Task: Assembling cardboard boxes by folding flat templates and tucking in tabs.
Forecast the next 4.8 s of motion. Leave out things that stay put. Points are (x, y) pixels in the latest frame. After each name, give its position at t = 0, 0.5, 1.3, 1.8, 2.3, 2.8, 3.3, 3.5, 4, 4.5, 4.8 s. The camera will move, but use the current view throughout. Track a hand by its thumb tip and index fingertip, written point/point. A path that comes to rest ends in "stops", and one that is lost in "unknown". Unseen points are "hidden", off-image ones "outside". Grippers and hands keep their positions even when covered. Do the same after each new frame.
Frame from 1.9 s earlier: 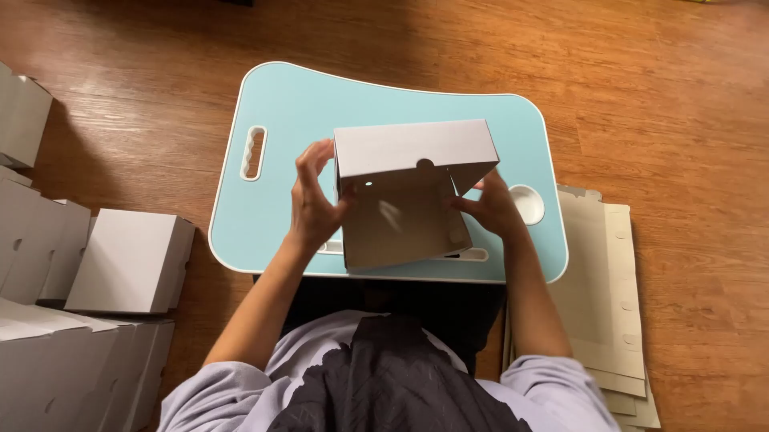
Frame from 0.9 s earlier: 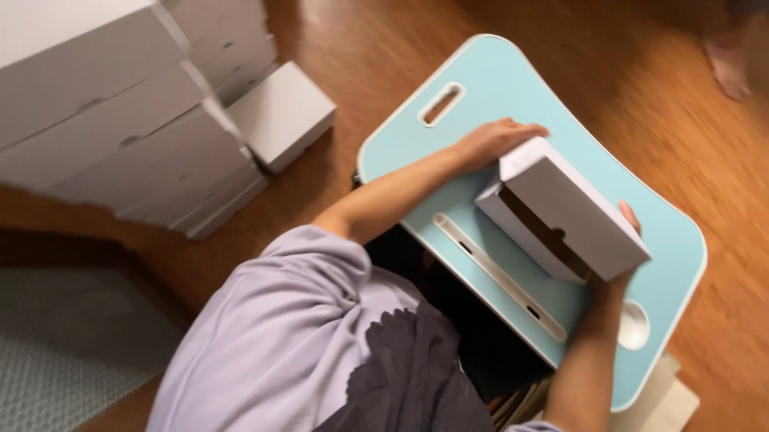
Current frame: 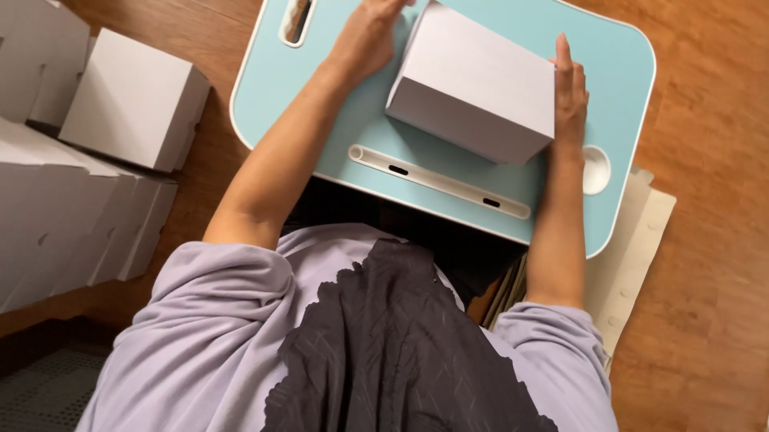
white cardboard box: (475, 82) (487, 87) (490, 78) (491, 80) (485, 72) (441, 57) (169, 24) (125, 32) (149, 101) (141, 103) (140, 101)
left hand: (375, 27)/(413, 2) (449, 67)/outside (502, 133)/(546, 112) (495, 174)/(543, 128) (494, 104)/(513, 39) (448, 77)/(428, 13) (184, 94)/(114, 54) (145, 126)/(62, 102) (136, 155)/(142, 147) (176, 154)/(172, 151) (214, 117)/(195, 87)
right hand: (538, 79)/(565, 43) (612, 113)/(618, 94) (513, 174)/(518, 153) (566, 182)/(550, 187) (504, 77)/(538, 33) (498, 68)/(509, 43) (263, 27)/outside (197, 1)/outside (186, 65)/(154, 50) (201, 75)/(182, 61) (162, 18)/outside

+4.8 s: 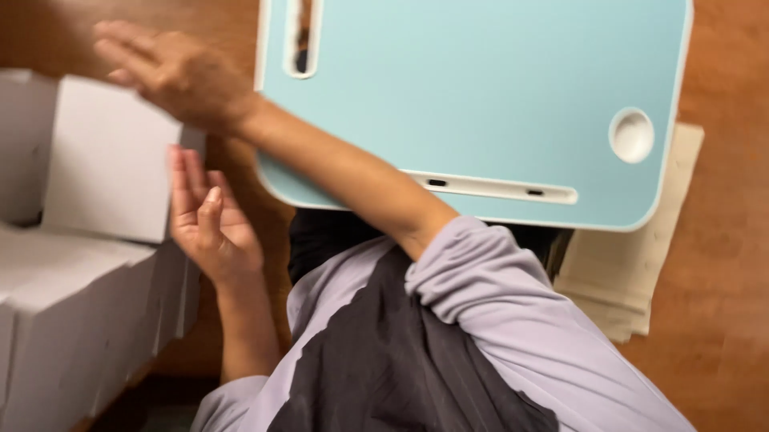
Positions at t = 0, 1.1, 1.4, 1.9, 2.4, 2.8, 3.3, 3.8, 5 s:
flat cardboard box template: (631, 252) (631, 252) (687, 260) (728, 272) outside (757, 194) (676, 263) (683, 271) (680, 247)
left hand: (215, 191)/(181, 158) (533, 56)/(528, 3) (549, 60)/(547, 8) (553, 59)/(552, 6) (562, 47)/outside (538, 17)/outside (498, 120)/(511, 46) (464, 167)/(467, 91) (420, 202)/(433, 183)

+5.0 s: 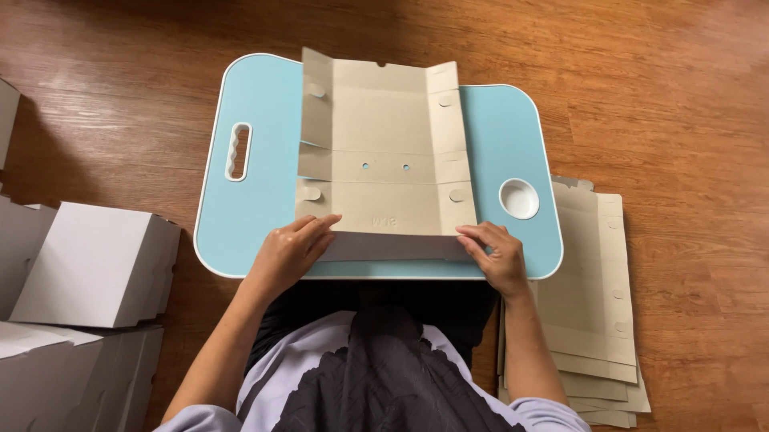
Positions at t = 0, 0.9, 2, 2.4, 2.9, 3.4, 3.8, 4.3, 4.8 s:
flat cardboard box template: (382, 166) (380, 162) (379, 193) (385, 207) (386, 193) stops
left hand: (332, 238)/(339, 221) (357, 285)/(349, 227) (320, 283)/(337, 268) (308, 254)/(300, 217) (309, 183)/(300, 149) (381, 226)/(382, 194) stops
right hand: (458, 241)/(455, 231) (395, 288)/(420, 228) (455, 286)/(435, 270) (484, 260)/(481, 256) (464, 196)/(476, 179) (434, 197)/(456, 170) (362, 229)/(376, 187) (394, 166)/(406, 138) (397, 141)/(413, 127)

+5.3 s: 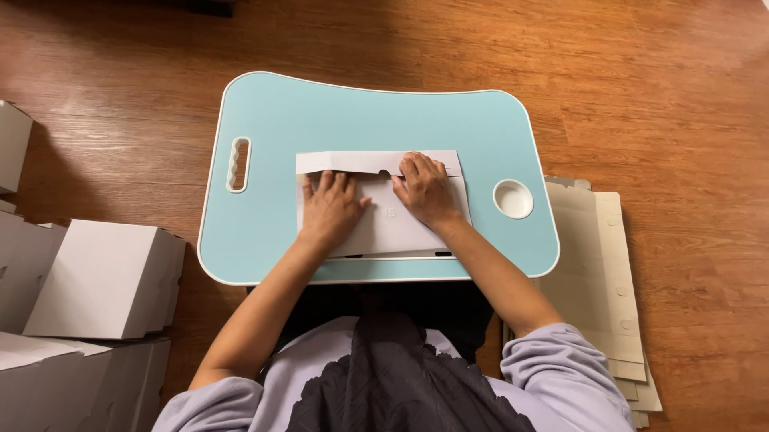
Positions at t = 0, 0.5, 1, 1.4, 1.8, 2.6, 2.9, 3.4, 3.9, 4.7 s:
flat cardboard box template: (382, 203) (383, 202) (383, 202) (385, 187) (388, 178) stops
left hand: (369, 201)/(355, 181) (340, 192)/(341, 172) (349, 195)/(356, 180) (393, 174)/(381, 144) (357, 155)/(345, 128) (368, 160)/(363, 133) (410, 163)/(408, 137) (345, 147)/(337, 120) (345, 146)/(335, 120) (359, 149)/(347, 124)
right hand: (396, 177)/(403, 175) (390, 175)/(391, 161) (384, 179)/(380, 160) (389, 165)/(384, 147) (372, 155)/(374, 135) (419, 141)/(435, 123) (421, 140)/(436, 121) (357, 157)/(366, 129) (406, 136)/(423, 116) (424, 142)/(429, 121)

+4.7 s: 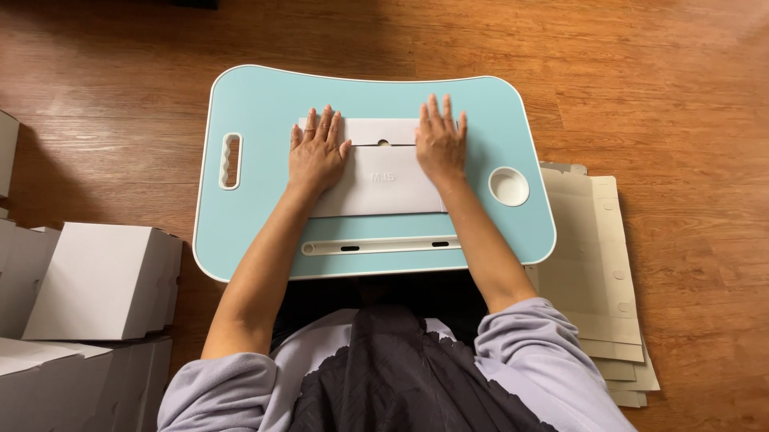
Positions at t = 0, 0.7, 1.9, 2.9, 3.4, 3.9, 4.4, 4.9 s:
left hand: (350, 141)/(337, 115) (370, 162)/(360, 133) (366, 184)/(358, 152) (349, 188)/(337, 154) (348, 188)/(335, 154) (348, 189)/(334, 151) (340, 184)/(321, 139) (327, 172)/(317, 133)
right hand: (416, 131)/(420, 110) (390, 156)/(398, 126) (374, 167)/(370, 148) (367, 179)/(359, 154) (407, 151)/(405, 128) (422, 166)/(431, 144) (413, 170)/(426, 143) (416, 159)/(433, 135)

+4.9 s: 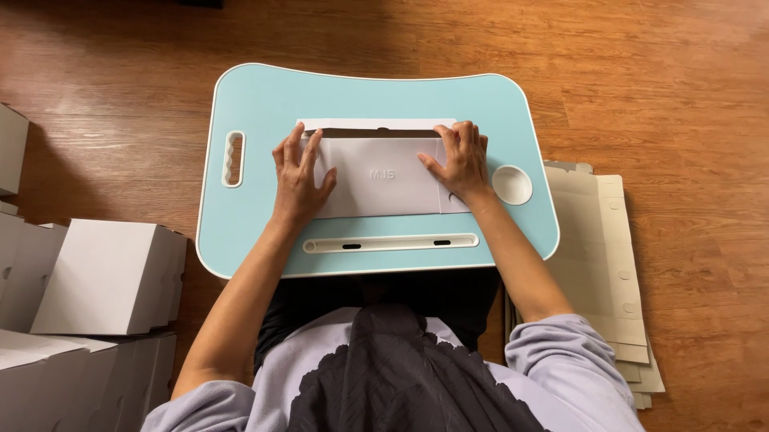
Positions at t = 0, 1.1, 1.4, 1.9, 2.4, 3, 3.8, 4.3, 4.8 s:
flat cardboard box template: (381, 168) (387, 185) (382, 177) (380, 176) (381, 178) (383, 180) (376, 187) (375, 187) (379, 177)
left hand: (330, 169)/(320, 130) (311, 255)/(325, 257) (346, 269)/(343, 252) (381, 280)/(377, 225) (321, 257)/(302, 213) (296, 264)/(313, 262) (312, 246)/(313, 238) (345, 288)/(337, 245) (345, 267)/(357, 266)
right hand: (419, 156)/(436, 132) (454, 259)/(448, 252) (423, 265)/(423, 250) (377, 284)/(392, 234) (441, 256)/(456, 224) (473, 260)/(469, 258) (461, 253)/(453, 259) (425, 289)/(450, 224) (423, 272)/(408, 261)

